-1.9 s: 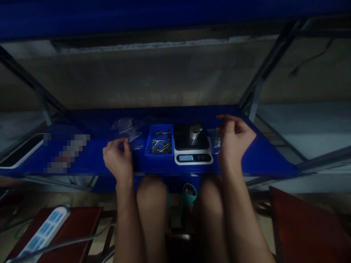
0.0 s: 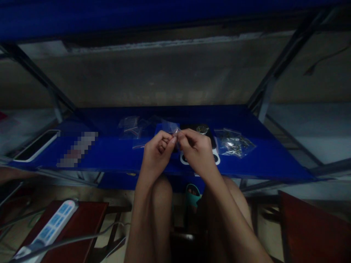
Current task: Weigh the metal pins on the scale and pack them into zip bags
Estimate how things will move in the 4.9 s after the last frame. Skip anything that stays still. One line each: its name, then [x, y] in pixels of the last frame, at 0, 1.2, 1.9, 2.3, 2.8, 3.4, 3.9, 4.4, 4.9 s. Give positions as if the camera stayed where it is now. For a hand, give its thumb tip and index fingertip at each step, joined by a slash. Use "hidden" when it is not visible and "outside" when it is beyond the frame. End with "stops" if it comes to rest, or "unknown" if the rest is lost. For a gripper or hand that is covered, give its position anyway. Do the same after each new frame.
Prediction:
small clear plastic cup: [202, 131] [202, 131] [202, 131] [202, 131] [201, 132] [180, 131] [179, 135] stops
clear zip bag: [168, 129] [176, 142] [173, 142] [169, 140] [168, 141] [166, 140] [166, 142] [170, 148] [166, 149]
bunch of metal pins: [202, 129] [202, 129] [202, 129] [202, 129] [199, 131] [177, 132] [176, 136] [177, 137] [174, 138]
left hand: [176, 138]/[173, 144] [181, 150]/[181, 124] [183, 148]/[178, 130] [183, 143]/[172, 128] [180, 143]/[173, 129] [180, 143]/[171, 127] [182, 144]/[174, 127] [171, 133]/[169, 135] [166, 130]/[165, 133]
right hand: [179, 134]/[174, 142] [180, 134]/[179, 135] [180, 134]/[179, 135] [204, 130]/[215, 122] [196, 133]/[202, 127] [181, 140]/[183, 127] [181, 139]/[176, 128] [181, 138]/[179, 128] [178, 138]/[179, 131]

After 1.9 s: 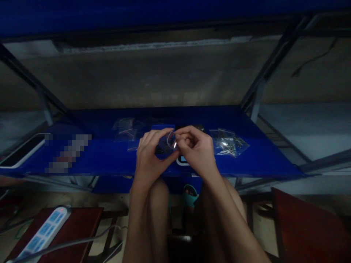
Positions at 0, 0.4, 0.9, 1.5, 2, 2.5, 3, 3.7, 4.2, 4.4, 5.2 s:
small clear plastic cup: [199, 129] [199, 129] [195, 133] [172, 133] [173, 137] [175, 138] [174, 139] [173, 138] [169, 137] [169, 135] [182, 129]
clear zip bag: [168, 143] [164, 141] [163, 143] [161, 142] [161, 144] [165, 150] [162, 150] [163, 147] [160, 144] stops
bunch of metal pins: [197, 131] [197, 131] [194, 131] [172, 133] [170, 137] [171, 138] [168, 139] [169, 138] [167, 137] [167, 135] [182, 128]
left hand: [178, 149]/[173, 131] [178, 145]/[167, 129] [175, 144]/[168, 131] [175, 144]/[166, 128] [177, 145]/[169, 128] [166, 135]/[164, 137] [161, 132]/[160, 135] [160, 131]/[158, 134] [156, 130]/[154, 134] [154, 130]/[152, 134] [151, 130]/[150, 133]
right hand: [175, 135]/[174, 137] [199, 131]/[210, 122] [191, 133]/[197, 127] [175, 141]/[178, 128] [175, 140]/[171, 129] [176, 139]/[174, 129] [173, 139]/[174, 133] [171, 139]/[175, 132] [173, 133]/[174, 132] [174, 132]/[174, 130] [189, 125]/[186, 126]

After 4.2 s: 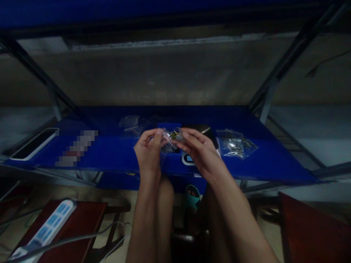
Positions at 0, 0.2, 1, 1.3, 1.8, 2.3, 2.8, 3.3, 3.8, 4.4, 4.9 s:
small clear plastic cup: [179, 135] [179, 134] [191, 128] [208, 125] [199, 136] [200, 136] [201, 136] hidden hidden hidden hidden
clear zip bag: [167, 142] [166, 142] [164, 142] [162, 143] [162, 143] [168, 142] [169, 144] [184, 145] [183, 144] [180, 144] [186, 144]
bunch of metal pins: [174, 135] [175, 134] [191, 127] [207, 126] [198, 135] [199, 134] [201, 134] hidden hidden hidden hidden
left hand: [163, 129]/[161, 132] [161, 129]/[159, 132] [158, 128]/[156, 131] [157, 128]/[156, 133] [157, 129]/[156, 133] [165, 129]/[164, 133] [169, 137]/[171, 133] [197, 153]/[194, 126] [195, 152]/[192, 126] [190, 150]/[186, 128] [194, 151]/[194, 130]
right hand: [181, 132]/[181, 131] [182, 131]/[181, 129] [197, 124]/[194, 125] [214, 119]/[212, 113] [197, 137]/[201, 136] [176, 139]/[176, 139] [169, 146]/[172, 148] [187, 138]/[190, 145] [188, 137]/[191, 147] [189, 136]/[191, 145] [186, 142]/[187, 134]

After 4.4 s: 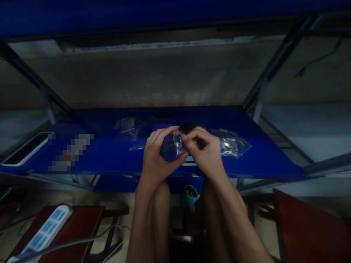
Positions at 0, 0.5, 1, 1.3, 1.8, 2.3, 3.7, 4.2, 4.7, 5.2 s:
small clear plastic cup: hidden hidden hidden hidden hidden hidden [181, 138] [184, 129] [193, 137] hidden
clear zip bag: [174, 145] [180, 145] [181, 130] [174, 126] [179, 129] [186, 144] [164, 144] [161, 142] [152, 145] [169, 145]
bunch of metal pins: hidden hidden hidden hidden hidden hidden [174, 139] [157, 145] [150, 151] [168, 155]
left hand: [184, 150]/[180, 129] [188, 151]/[187, 131] [186, 148]/[184, 133] [172, 141]/[172, 143] [176, 145]/[177, 146] [188, 157]/[191, 137] [180, 149]/[172, 130] [170, 138]/[170, 130] [143, 128]/[155, 133] [162, 133]/[166, 140]
right hand: [183, 136]/[185, 145] [180, 143]/[182, 135] [182, 134]/[191, 133] [176, 133]/[186, 140] [182, 128]/[186, 125] [180, 144]/[181, 132] [176, 146]/[181, 132] [186, 129]/[188, 122] [192, 135]/[193, 134] [175, 138]/[178, 144]

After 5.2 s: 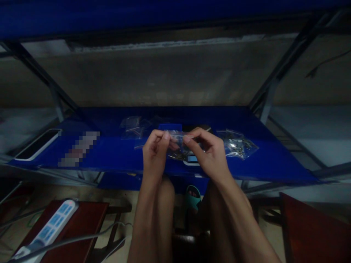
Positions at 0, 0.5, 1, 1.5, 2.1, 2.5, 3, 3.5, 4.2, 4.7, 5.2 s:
clear zip bag: [175, 145] [179, 150] [178, 155] [191, 139] [222, 141] [235, 143] stops
bunch of metal pins: [175, 154] [179, 159] [179, 165] [193, 148] [223, 147] [236, 146] stops
bunch of metal pins: hidden hidden hidden hidden hidden hidden [168, 137] [170, 131] [200, 127] [197, 131] [196, 131]
left hand: [169, 132]/[172, 140] [175, 136]/[172, 144] [177, 138]/[174, 145] [170, 133]/[172, 135] [140, 133]/[146, 138] [139, 133]/[145, 138] [140, 133]/[146, 138] [144, 133]/[149, 138] [145, 132]/[150, 138] [152, 132]/[158, 136] [152, 133]/[159, 136]
right hand: [182, 138]/[184, 143] [181, 139]/[184, 145] [179, 141]/[184, 145] [206, 126]/[207, 132] [211, 126]/[210, 125] [171, 151]/[169, 141] [170, 138]/[166, 136] [169, 131]/[168, 127] [203, 129]/[200, 124] [199, 133]/[195, 129] [200, 132]/[195, 128]

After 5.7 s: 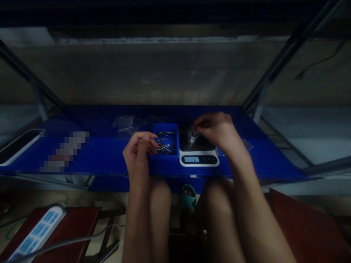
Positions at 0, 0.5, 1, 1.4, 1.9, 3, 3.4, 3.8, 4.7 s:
left hand: [147, 133]/[155, 138] [150, 134]/[153, 139] [152, 143]/[150, 143] [152, 143]/[152, 142] [150, 143]/[150, 142] [135, 145]/[124, 140] [133, 146]/[132, 146] [137, 145]/[132, 143] [136, 148]/[138, 147]
right hand: [196, 128]/[193, 126] [194, 128]/[191, 127] [185, 131]/[182, 127] [181, 135]/[179, 132] [185, 126]/[183, 126] [167, 139]/[162, 144] [163, 144]/[161, 146] [198, 124]/[197, 126] [186, 120]/[183, 122]

